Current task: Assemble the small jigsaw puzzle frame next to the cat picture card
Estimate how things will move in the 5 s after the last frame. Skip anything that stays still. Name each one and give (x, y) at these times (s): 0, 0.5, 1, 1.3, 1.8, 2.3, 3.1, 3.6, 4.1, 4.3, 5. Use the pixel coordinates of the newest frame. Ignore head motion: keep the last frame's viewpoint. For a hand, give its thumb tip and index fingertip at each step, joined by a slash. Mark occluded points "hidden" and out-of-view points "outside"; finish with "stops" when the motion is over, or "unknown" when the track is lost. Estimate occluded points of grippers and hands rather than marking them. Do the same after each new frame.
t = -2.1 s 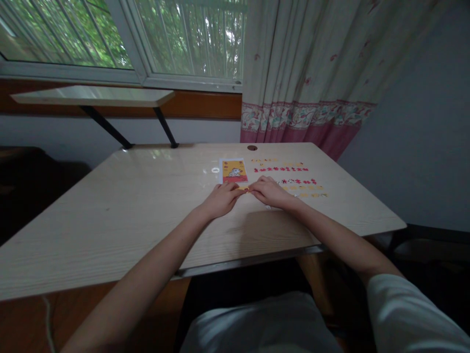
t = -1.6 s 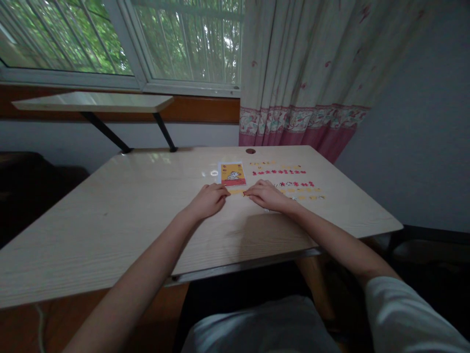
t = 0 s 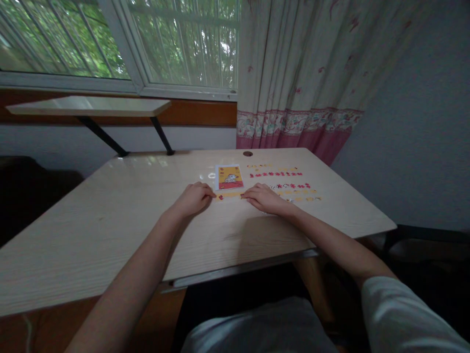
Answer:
yellow puzzle piece: (258, 165) (258, 165) (258, 165) (258, 165) (258, 165) (256, 164) (249, 179) (241, 202) (237, 192) (238, 192) (244, 202)
left hand: (209, 196)/(216, 198) (210, 196)/(218, 197) (210, 196)/(218, 196) (211, 196)/(218, 196) (210, 196)/(218, 196) (211, 196)/(217, 196) (222, 194)/(227, 193) (236, 205)/(237, 207) (234, 196)/(235, 197) (235, 196)/(236, 198) (216, 196)/(221, 193)
right hand: (247, 200)/(242, 198) (246, 199)/(241, 198) (248, 198)/(241, 198) (247, 199)/(241, 199) (259, 179)/(257, 181) (257, 166)/(255, 165) (251, 179)/(251, 180) (242, 198)/(238, 199) (241, 197)/(240, 191) (241, 197)/(239, 191) (246, 202)/(247, 199)

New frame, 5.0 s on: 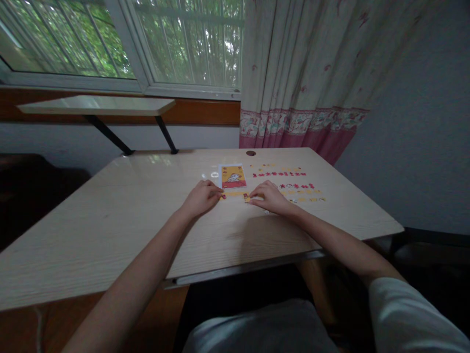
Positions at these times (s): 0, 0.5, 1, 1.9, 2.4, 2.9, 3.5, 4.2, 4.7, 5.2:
yellow puzzle piece with red mark: (265, 165) (265, 165) (265, 165) (265, 165) (265, 165) (265, 165) (265, 165) (265, 164) (264, 166) (242, 189)
left hand: (219, 194)/(224, 192) (220, 196)/(224, 193) (219, 196)/(223, 194) (218, 195)/(221, 194) (219, 196)/(221, 194) (220, 196)/(222, 194) (218, 195)/(221, 194) (213, 192)/(216, 194) (213, 192)/(216, 195) (234, 194)/(234, 195)
right hand: (249, 202)/(249, 198) (249, 203)/(249, 198) (249, 203)/(246, 200) (248, 199)/(246, 195) (248, 199)/(245, 196) (247, 200)/(245, 196) (247, 199)/(245, 196) (267, 165)/(266, 164) (265, 166)/(265, 165) (242, 187)/(243, 189)

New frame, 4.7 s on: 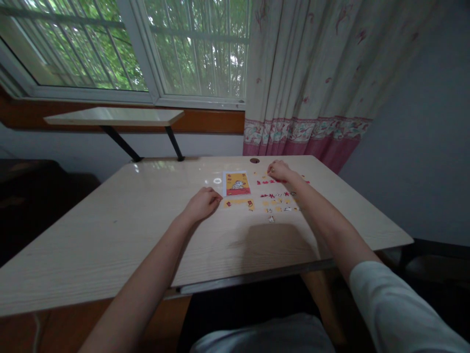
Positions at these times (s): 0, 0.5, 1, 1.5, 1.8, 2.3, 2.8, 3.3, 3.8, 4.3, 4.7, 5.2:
yellow puzzle piece with red mark: (268, 174) (247, 197) (239, 198) (240, 199) (241, 201) (228, 209) stops
left hand: (218, 199)/(221, 202) (239, 202)/(239, 203) (238, 198)/(237, 199) (240, 200)/(238, 202) (231, 195)/(231, 196) (216, 207)/(222, 206) (218, 213)/(226, 211) (216, 210)/(225, 206) (214, 209)/(226, 207) (214, 209)/(225, 207) (214, 210)/(227, 208) (219, 209)/(229, 207)
right hand: (269, 174)/(269, 173) (247, 195)/(248, 197) (245, 201)/(244, 192) (245, 201)/(243, 196) (243, 203)/(243, 197) (228, 212)/(229, 207) (229, 212)/(229, 206) (228, 211)/(229, 208) (227, 213)/(226, 208) (228, 211)/(227, 208) (253, 198)/(251, 197) (250, 203)/(249, 201)

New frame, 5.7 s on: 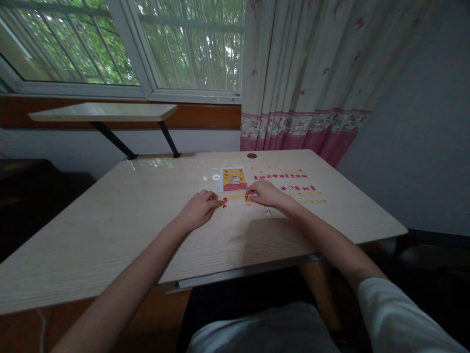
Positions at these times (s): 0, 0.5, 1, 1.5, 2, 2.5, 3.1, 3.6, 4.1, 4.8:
yellow puzzle piece with dark pattern: (260, 172) (261, 172) (261, 172) (259, 176) (254, 192) (255, 189) (241, 200) (234, 203) (234, 206) (232, 208)
left hand: (216, 205)/(225, 203) (214, 204)/(221, 202) (212, 204)/(220, 203) (212, 205)/(220, 202) (213, 204)/(220, 202) (213, 204)/(219, 202) (231, 207)/(234, 207) (230, 204)/(230, 207) (229, 204)/(230, 206) (212, 204)/(220, 202)
right hand: (247, 198)/(247, 196) (263, 176)/(262, 177) (263, 173)/(262, 172) (260, 174)/(260, 172) (256, 190)/(253, 188) (256, 188)/(254, 186) (242, 201)/(243, 198) (236, 209)/(235, 202) (239, 207)/(237, 203) (234, 211)/(234, 206)

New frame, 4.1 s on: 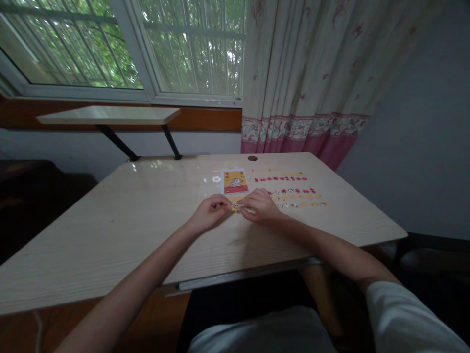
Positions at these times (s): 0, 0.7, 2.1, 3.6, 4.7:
yellow puzzle piece with dark pattern: (235, 208) (233, 210) (223, 218) stops
left hand: (230, 207)/(231, 209) (212, 206)/(220, 204) (211, 207)/(220, 206) (217, 192)/(221, 189) (222, 186)/(223, 178)
right hand: (240, 209)/(238, 205) (235, 213)/(235, 208) (226, 221)/(226, 217) (248, 186)/(246, 185) (246, 191)/(244, 190)

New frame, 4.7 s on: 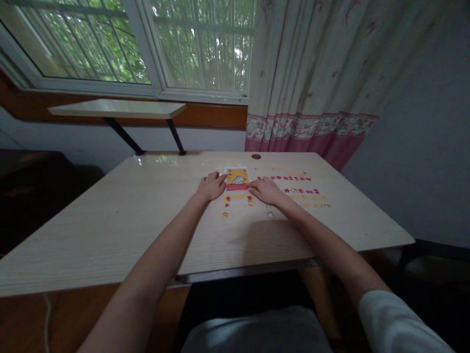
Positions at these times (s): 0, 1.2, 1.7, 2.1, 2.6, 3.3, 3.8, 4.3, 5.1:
yellow patterned puzzle piece: (275, 169) (275, 169) (275, 169) (274, 169) (274, 169) (274, 170) (260, 192) (248, 201) (250, 199)
left hand: (225, 182)/(226, 175) (223, 184)/(225, 180) (225, 185)/(225, 179) (225, 185)/(225, 179) (224, 186)/(226, 179) (224, 186)/(225, 180) (235, 187)/(236, 190) (246, 202)/(246, 205) (241, 197)/(242, 200)
right hand: (249, 188)/(247, 188) (252, 188)/(246, 185) (251, 189)/(246, 187) (271, 172)/(269, 172) (274, 171)/(274, 169) (274, 172)/(274, 171) (262, 192)/(259, 191) (251, 204)/(248, 196) (254, 203)/(253, 199)

